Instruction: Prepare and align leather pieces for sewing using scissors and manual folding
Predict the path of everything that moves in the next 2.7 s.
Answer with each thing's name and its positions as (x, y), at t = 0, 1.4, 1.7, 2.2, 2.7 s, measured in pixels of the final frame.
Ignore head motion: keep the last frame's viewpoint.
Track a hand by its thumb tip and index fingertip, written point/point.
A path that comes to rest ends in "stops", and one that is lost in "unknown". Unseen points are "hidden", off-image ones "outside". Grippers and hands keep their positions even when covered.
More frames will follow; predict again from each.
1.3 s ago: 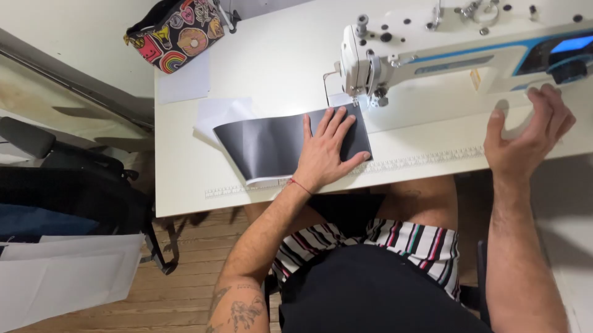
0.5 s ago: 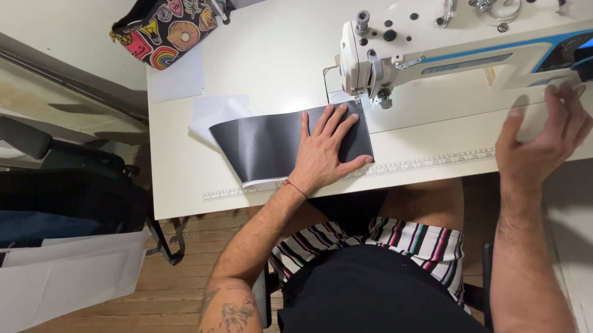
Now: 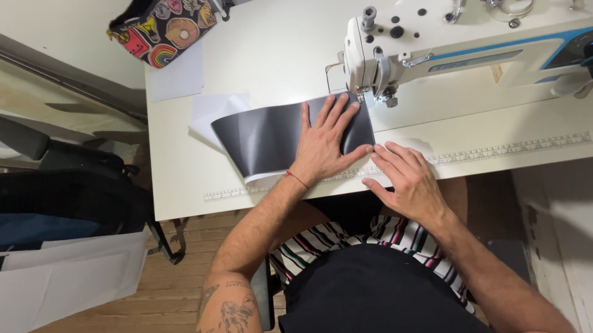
black and white leather strip: (289, 137) (283, 109) (283, 103) (280, 94) (277, 89)
left hand: (373, 148)/(358, 106) (365, 122)/(350, 77) (364, 116)/(352, 70) (348, 99)/(349, 61) (348, 94)/(346, 53)
right hand: (364, 181)/(372, 157) (521, 122)/(549, 105) (526, 116)/(568, 92) (529, 117)/(564, 94) (551, 116)/(543, 108)

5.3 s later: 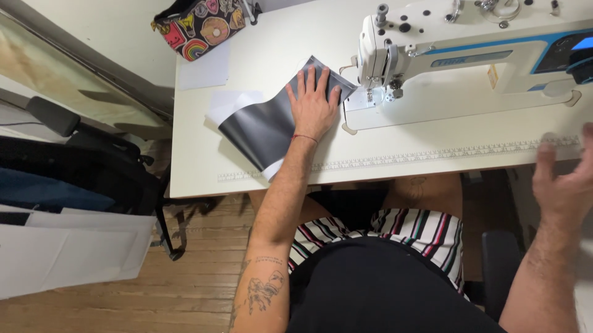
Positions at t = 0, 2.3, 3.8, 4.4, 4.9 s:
black and white leather strip: (280, 118) (284, 124) (280, 132) (273, 157) (374, 129)
scissors with red and black handles: hidden hidden (514, 137) (515, 159) (515, 159)
left hand: (337, 88)/(326, 68) (311, 82)/(304, 78) (238, 156)/(227, 154) (272, 98)/(260, 110) (320, 198)/(317, 154)
right hand: (545, 145)/(587, 127) (511, 214)/(502, 215) (512, 175)/(522, 155) (338, 163)/(332, 101) (377, 108)/(373, 86)

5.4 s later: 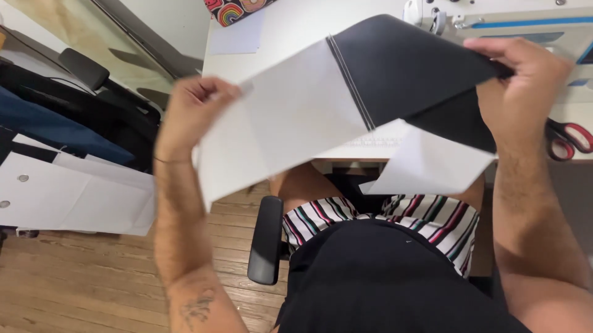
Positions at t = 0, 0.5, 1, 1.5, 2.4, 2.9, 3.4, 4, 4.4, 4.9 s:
black and white leather strip: (380, 93) (355, 136) (327, 134) (377, 126) (350, 123) (355, 126) (350, 128) (336, 127) (341, 115) (341, 114)
left hand: (241, 90)/(235, 95) (109, 46)/(84, 21) (170, 67)/(159, 62) (261, 90)/(246, 68) (401, 144)/(414, 117) (390, 155)/(408, 126) (400, 155)/(413, 126) (399, 150)/(406, 113) (403, 130)/(409, 94) (402, 126)/(406, 90)
right hand: (471, 56)/(467, 45) (409, 175)/(395, 167) (408, 197)/(409, 191) (491, 122)/(490, 120) (445, 121)/(448, 106) unknown

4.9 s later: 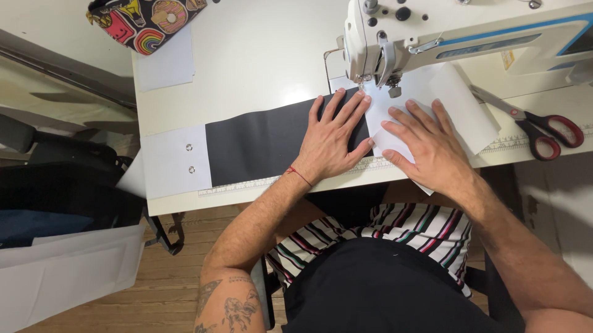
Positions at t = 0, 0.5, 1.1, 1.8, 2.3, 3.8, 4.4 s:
left hand: (372, 140)/(369, 98) (371, 140)/(369, 99) (373, 143)/(367, 108) (372, 153)/(373, 136) (374, 159)/(373, 136) (375, 171)/(373, 133) (374, 170)/(371, 127)
right hand: (383, 153)/(385, 122) (382, 153)/(384, 122) (391, 148)/(395, 119) (477, 104)/(500, 89) (523, 106)/(568, 80) (522, 104)/(545, 88) (361, 183)/(368, 153)

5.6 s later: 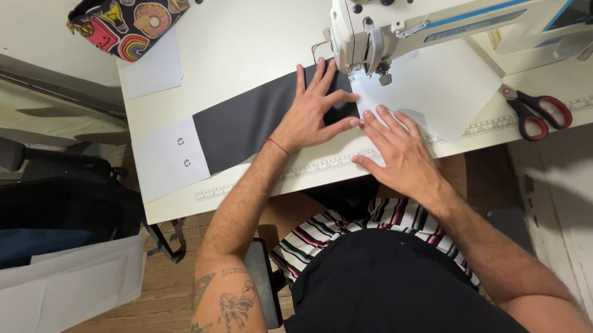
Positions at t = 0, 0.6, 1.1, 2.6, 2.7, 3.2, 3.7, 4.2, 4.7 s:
black and white leather strip: (289, 109) (284, 101) (282, 93) (268, 74) (270, 72) (269, 75) (265, 82) (257, 89) (255, 93)
left hand: (358, 122)/(359, 101) (351, 96)/(344, 73) (350, 92)/(345, 52) (343, 71)/(340, 33) (344, 72)/(341, 33) (346, 76)/(342, 38) (342, 66)/(334, 29) (332, 59)/(319, 28) (323, 54)/(301, 28)
right hand: (353, 159)/(361, 119) (351, 150)/(359, 111) (350, 145)/(359, 102) (525, 84)/(550, 64) (527, 84)/(540, 68) (511, 92)/(565, 60) (506, 107)/(538, 88) (541, 116)/(550, 104) (525, 129)/(549, 117)

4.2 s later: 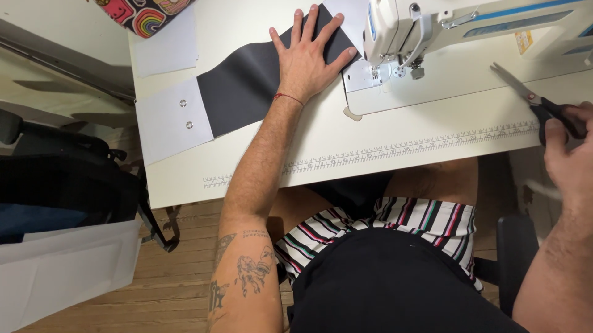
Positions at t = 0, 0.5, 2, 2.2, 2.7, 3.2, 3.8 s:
black and white leather strip: (273, 76) (270, 79) (274, 88) (274, 92) (272, 91) (275, 96) (272, 98)
scissors with red and black handles: (540, 104) (543, 109) (333, 104) (331, 98) (327, 102) (323, 97) (319, 97)
left hand: (353, 50)/(342, 17) (344, 45)/(323, 16) (293, 71)/(275, 62) (287, 74)/(275, 65) (281, 74)/(270, 66) (281, 83)/(270, 72) (273, 89)/(266, 73)
right hand: (556, 123)/(567, 112) (536, 136)/(561, 126) (336, 99)/(322, 134) (331, 97)/(316, 133) (330, 94)/(308, 134) (320, 95)/(313, 124) (316, 92)/(307, 125)

